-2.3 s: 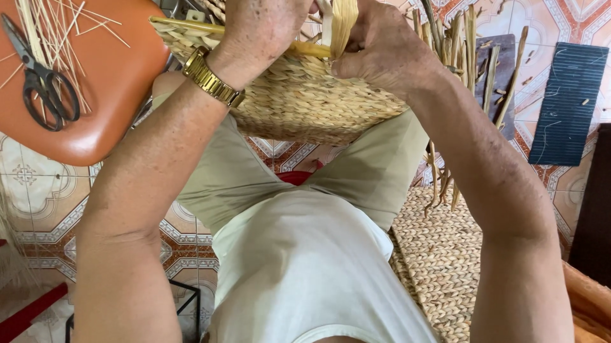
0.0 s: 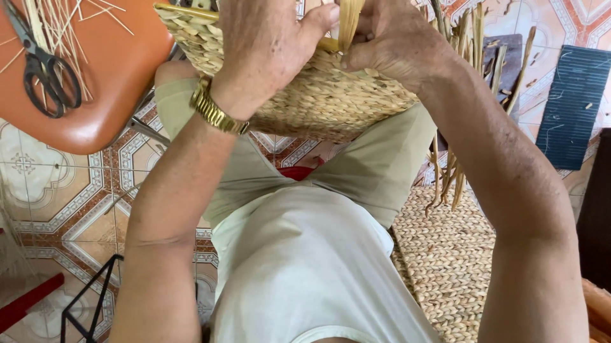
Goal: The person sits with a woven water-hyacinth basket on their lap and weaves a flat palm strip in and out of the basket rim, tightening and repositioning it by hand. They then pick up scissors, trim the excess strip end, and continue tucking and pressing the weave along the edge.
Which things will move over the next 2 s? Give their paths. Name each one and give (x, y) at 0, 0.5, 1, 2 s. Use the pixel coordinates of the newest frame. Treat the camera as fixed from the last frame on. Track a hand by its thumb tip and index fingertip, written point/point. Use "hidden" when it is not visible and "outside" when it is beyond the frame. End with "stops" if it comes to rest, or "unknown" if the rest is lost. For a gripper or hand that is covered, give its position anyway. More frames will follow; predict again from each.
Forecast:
woven water-hyacinth basket panel: (317, 91) (318, 92) (330, 94) (293, 84)
flat pale palm strip: (349, 19) (345, 19) (342, 19) (317, 96)
right hand: (341, 66)/(330, 13) (340, 64)/(344, 1) (338, 69)/(326, 16) (346, 38)/(355, 43)

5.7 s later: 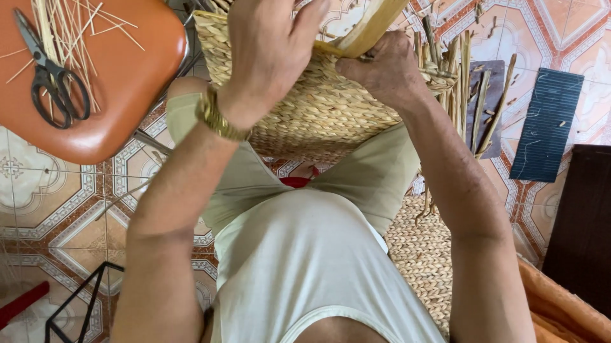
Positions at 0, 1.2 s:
flat pale palm strip: (370, 27) (288, 118)
left hand: (328, 2)/outside (236, 187)/(239, 187)

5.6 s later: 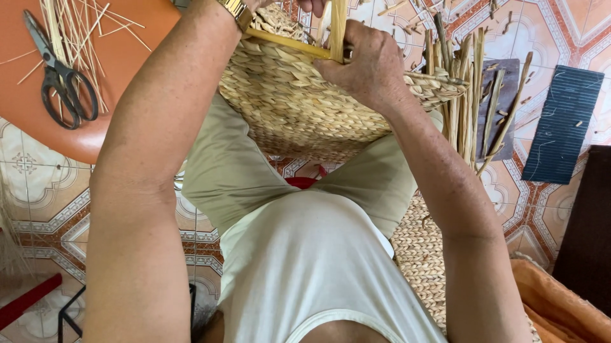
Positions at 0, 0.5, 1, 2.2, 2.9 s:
flat pale palm strip: (337, 27) (336, 26) (330, 26) (302, 94) (278, 146)
right hand: (322, 63)/(338, 50) (325, 67)/(327, 54) (327, 72)/(324, 60) (345, 37)/(343, 38) (334, 58)/(334, 52)

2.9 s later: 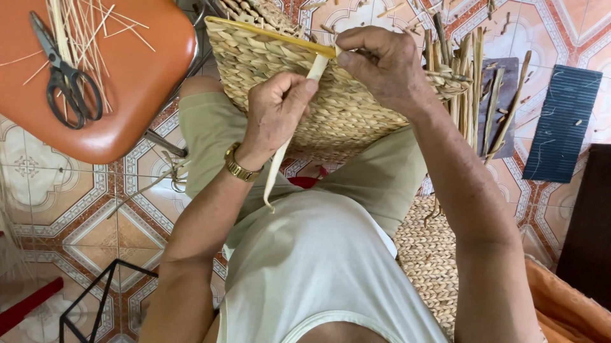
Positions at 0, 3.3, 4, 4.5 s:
flat pale palm strip: (284, 145) (344, 22) (340, 25) (335, 27)
left hand: (310, 89)/(309, 89) outside/(331, 17) outside/(302, 12) (316, 62)/(313, 61)
right hand: (342, 57)/(341, 51) (333, 56)/(343, 37) (333, 65)/(330, 56) (335, 73)/(321, 58)

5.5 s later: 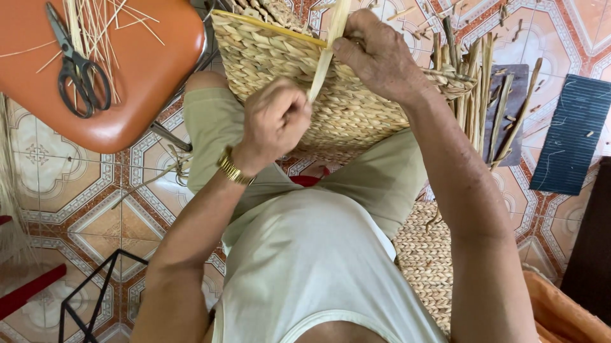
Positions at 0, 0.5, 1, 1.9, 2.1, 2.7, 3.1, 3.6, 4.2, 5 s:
woven water-hyacinth basket panel: (329, 99) (319, 102) (326, 101) (323, 101) (321, 102) (330, 102) (327, 104) (322, 107) (325, 98) (311, 109)
flat pale palm strip: (324, 65) (278, 97) (310, 68) (308, 72) (306, 73) (306, 74) (305, 79) (300, 92) (295, 106) (268, 119)
left hand: (300, 102)/(296, 111) (227, 96)/(228, 79) (301, 75)/(294, 88) (300, 84)/(292, 90) (299, 83)/(292, 91) (298, 84)/(289, 92) (297, 86)/(288, 93) (291, 108)/(282, 114) (281, 129)/(273, 135) (112, 101)/(109, 96)
right hand: (337, 46)/(344, 50) (334, 76)/(336, 37) (337, 51)/(342, 49) (338, 73)/(352, 48) (366, 83)/(384, 53) (367, 82)/(379, 57) (377, 78)/(388, 69) (369, 85)/(375, 86) (376, 93)/(397, 68) (368, 112)/(382, 99)

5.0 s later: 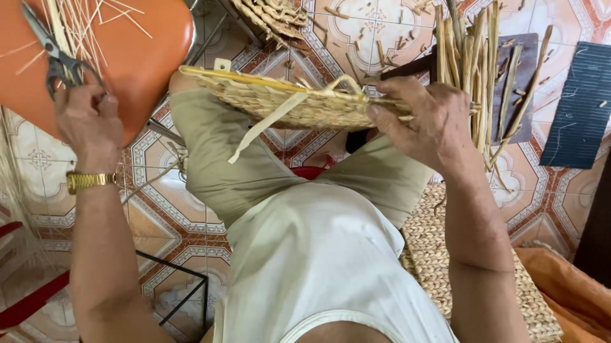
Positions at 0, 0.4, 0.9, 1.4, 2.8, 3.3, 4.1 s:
woven water-hyacinth basket panel: (313, 107) (324, 104) (323, 103) (326, 108) (376, 110) (337, 106) (315, 88)
black-handled scissors: (61, 61) (49, 66) (47, 75) (88, 114) hidden (418, 85) (55, 65)
left hand: (108, 103)/(105, 97) (99, 81)/(92, 78) (64, 81)/(65, 83) (126, 136)/(114, 108) (276, 120)/(286, 108) (257, 103)/(250, 81) (78, 81)/(51, 79)
right hand: (374, 108)/(388, 94) (382, 101)/(393, 93) (387, 105)/(397, 92) (366, 111)/(395, 107) (362, 104)/(398, 97) (363, 91)/(401, 71) (335, 64)/(332, 50)

